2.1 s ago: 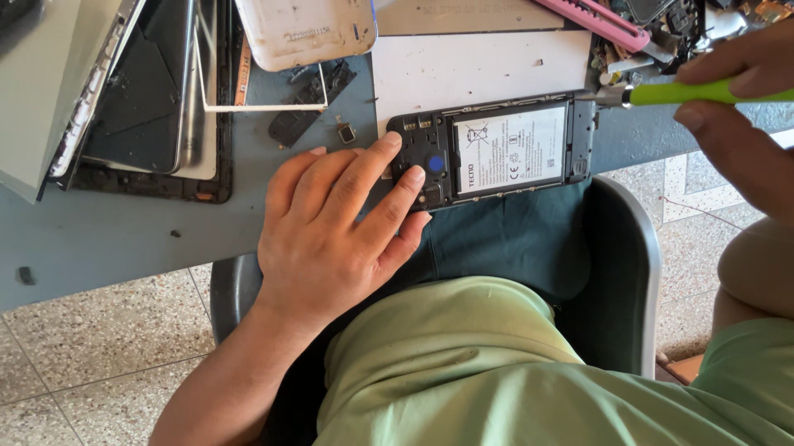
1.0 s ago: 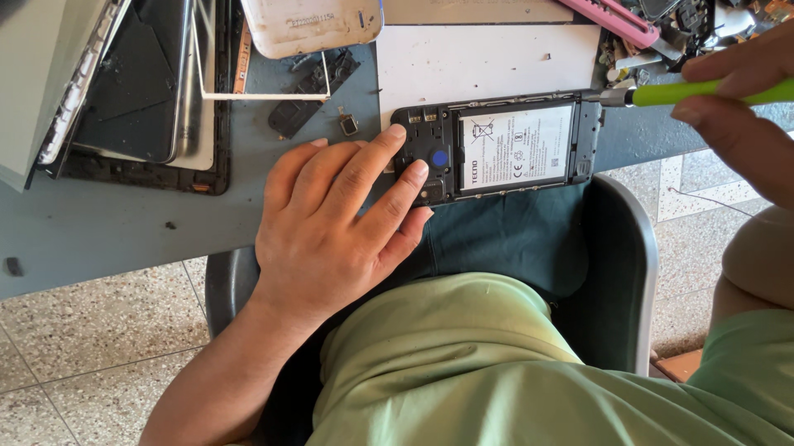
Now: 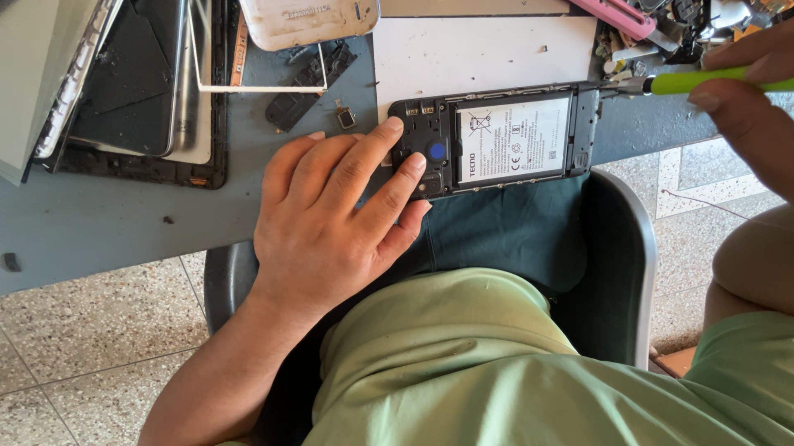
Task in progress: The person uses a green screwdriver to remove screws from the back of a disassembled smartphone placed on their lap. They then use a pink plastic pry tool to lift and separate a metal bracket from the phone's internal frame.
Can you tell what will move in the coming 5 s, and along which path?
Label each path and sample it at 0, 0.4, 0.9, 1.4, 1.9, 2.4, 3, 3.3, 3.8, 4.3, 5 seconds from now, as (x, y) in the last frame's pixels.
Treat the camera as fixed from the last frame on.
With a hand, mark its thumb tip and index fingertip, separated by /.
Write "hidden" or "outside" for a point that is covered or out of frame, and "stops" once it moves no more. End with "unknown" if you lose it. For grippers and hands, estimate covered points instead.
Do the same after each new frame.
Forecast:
green screwdriver: (701, 83) (700, 82) (700, 79) (699, 121) (695, 123) (695, 116) (696, 121) (695, 125) (696, 120) (697, 115) (694, 146)
right hand: (684, 86)/(674, 97) (680, 92)/(675, 93) (674, 88)/(674, 70) (691, 134)/(696, 118) (688, 145)/(707, 143) (680, 137)/(680, 136) (693, 144)/(715, 144) (703, 149)/(716, 147) (692, 134)/(707, 130) (694, 128)/(706, 103) (700, 162)/(691, 141)

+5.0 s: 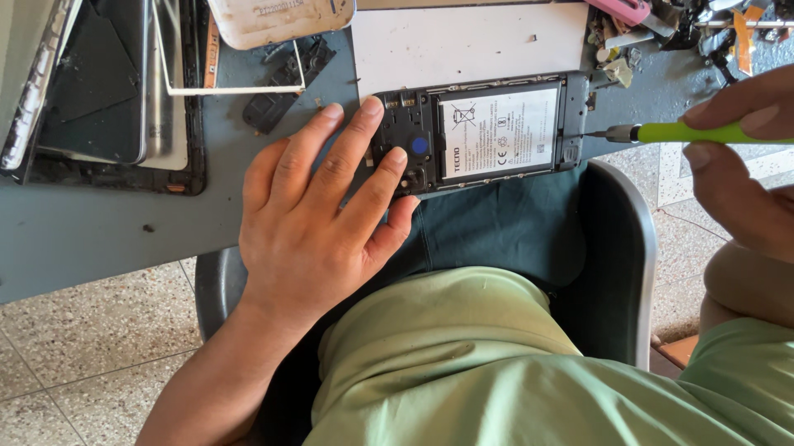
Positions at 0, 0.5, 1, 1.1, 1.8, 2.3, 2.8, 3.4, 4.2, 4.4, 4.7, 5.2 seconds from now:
green screwdriver: (695, 133) (694, 133) (691, 144) (691, 144) (704, 148) (603, 197) (607, 166) (614, 138) (616, 97) (592, 108) (652, 62) (670, 47)
left hand: (407, 189)/(393, 155) (408, 189)/(394, 155) (410, 189)/(395, 154) (411, 189)/(395, 153) (401, 189)/(394, 152) (402, 190)/(393, 154) (414, 195)/(396, 155) (429, 196)/(407, 155) (428, 205)/(409, 185) (430, 206)/(410, 188) (427, 204)/(411, 186) (420, 200)/(408, 186)
right hand: (701, 149)/(692, 128) (698, 151)/(702, 136) (689, 161)/(702, 139) (685, 166)/(703, 137) (711, 151)/(715, 131) (587, 209)/(578, 157) (581, 166)/(599, 127) (645, 133)/(650, 74) (605, 102)/(617, 81) (566, 112)/(594, 87) (657, 67)/(658, 53) (725, 48)/(695, 56)

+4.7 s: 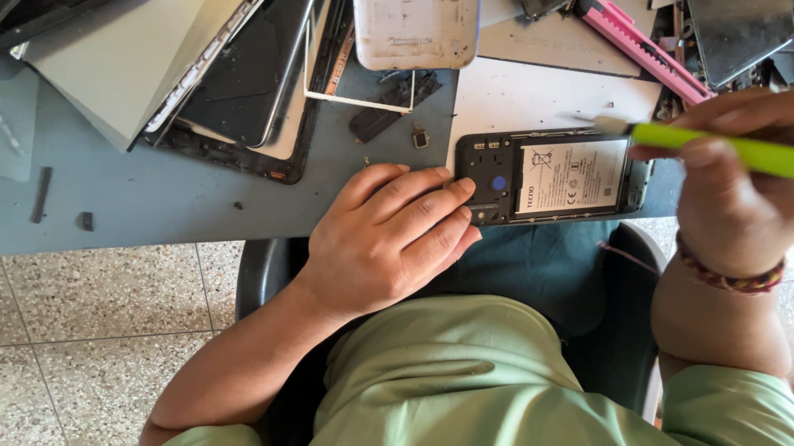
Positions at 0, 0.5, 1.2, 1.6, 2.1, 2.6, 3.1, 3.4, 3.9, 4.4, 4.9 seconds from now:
green screwdriver: (701, 142) (714, 132) (734, 126) (711, 156) (636, 222) (652, 232) (608, 153) (575, 136) (564, 127) (573, 126) (607, 125)
left hand: (473, 232)/(463, 212) (466, 227)/(460, 212) (419, 205)/(424, 224) (435, 219)/(436, 233) (476, 237)/(470, 214) (485, 241)/(484, 198) (487, 236)/(477, 199) (469, 191)/(450, 160) (455, 171)/(435, 140) stops
right hand: (706, 148)/(706, 136) (768, 142)/(735, 143) (778, 154)/(754, 136) (725, 186)/(724, 146) (667, 245)/(644, 199) (654, 253)/(663, 205) (591, 168)/(656, 101) (557, 142)/(622, 97) (548, 138)/(614, 93) (557, 135)/(619, 93) (593, 140)/(642, 83)

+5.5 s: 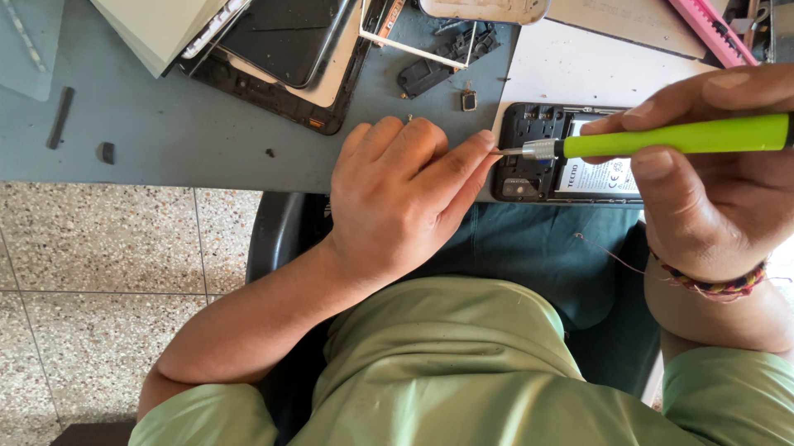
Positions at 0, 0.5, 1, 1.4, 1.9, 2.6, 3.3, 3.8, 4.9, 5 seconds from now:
green screwdriver: (664, 140) (662, 149) (655, 149) (693, 143) (702, 175) (700, 194) (696, 218) (668, 242) (668, 231) (648, 226)
left hand: (491, 158)/(488, 135) (492, 157)/(486, 137) (485, 158)/(486, 129) (497, 178)/(495, 147) (502, 210)/(502, 178) (514, 205)/(501, 163) (502, 204)/(507, 157) (502, 211)/(472, 196) (493, 185)/(492, 171) (492, 187)/(482, 176)
right hand: (652, 153)/(713, 98) (646, 164)/(707, 108) (646, 163)/(710, 99) (717, 164)/(728, 121) (726, 189)/(740, 159) (699, 212)/(725, 182) (688, 231)/(712, 187) (660, 254)/(702, 217) (657, 243)/(698, 208) (641, 242)/(713, 201)

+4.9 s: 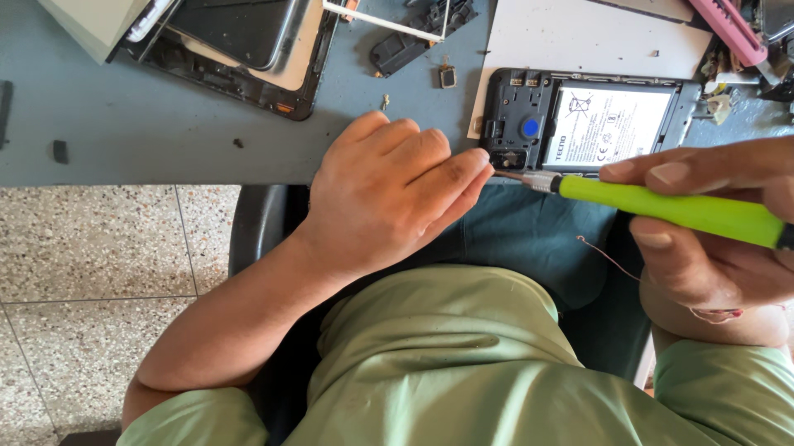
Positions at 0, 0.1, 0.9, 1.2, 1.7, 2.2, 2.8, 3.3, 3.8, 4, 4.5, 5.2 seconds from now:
green screwdriver: (658, 206) (638, 202) (597, 195) (589, 196) (568, 194) (582, 210) (687, 130) (651, 74) (649, 61) (631, 87) (604, 76) (647, 95)
left hand: (479, 167)/(476, 153) (478, 170)/(467, 159) (486, 191)/(466, 187) (487, 190)/(462, 189) (485, 192)/(477, 181) (486, 193)/(477, 184) (486, 192)/(481, 177) (486, 187)/(474, 182) (486, 188)/(474, 184) (486, 188)/(475, 183) (483, 190)/(477, 182) (488, 189)/(483, 177)
right hand: (647, 219)/(688, 181) (631, 219)/(702, 173) (593, 212)/(631, 168) (589, 203)/(623, 178) (562, 216)/(593, 183) (561, 223)/(607, 192) (679, 150)/(702, 111) (625, 88)/(689, 26) (619, 80)/(662, 26) (617, 104)/(632, 44) (588, 103)/(627, 30) (624, 113)/(691, 31)

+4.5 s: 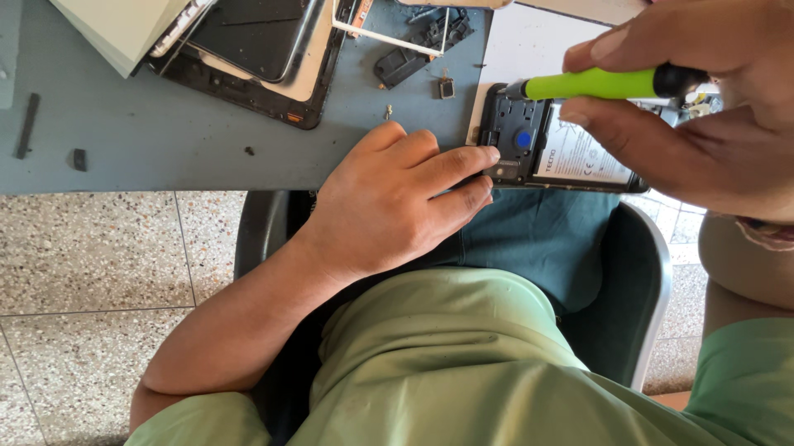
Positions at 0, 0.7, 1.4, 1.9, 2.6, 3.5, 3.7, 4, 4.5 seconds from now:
green screwdriver: (595, 85) (636, 103) (615, 101) (719, 199) (668, 177) (664, 193) (665, 168) (624, 147) (625, 139)
opened black smartphone with white Tecno battery: (576, 141) (575, 143) (574, 142) (577, 143) (559, 148) (545, 143) (557, 142) stops
left hand: (483, 195)/(476, 187) (487, 194)/(482, 183) (486, 193)/(479, 185) (482, 190)/(476, 183) (470, 193)/(469, 182) (467, 198)/(468, 182) (467, 199)/(468, 183) stops
right hand: (581, 111)/(615, 43) (615, 121)/(674, 44) (595, 132)/(645, 61) (693, 189)/(700, 146) (584, 203)/(647, 127) (600, 191)/(641, 137) (594, 173)/(651, 103) (547, 177)/(614, 65) (552, 154)/(612, 55)

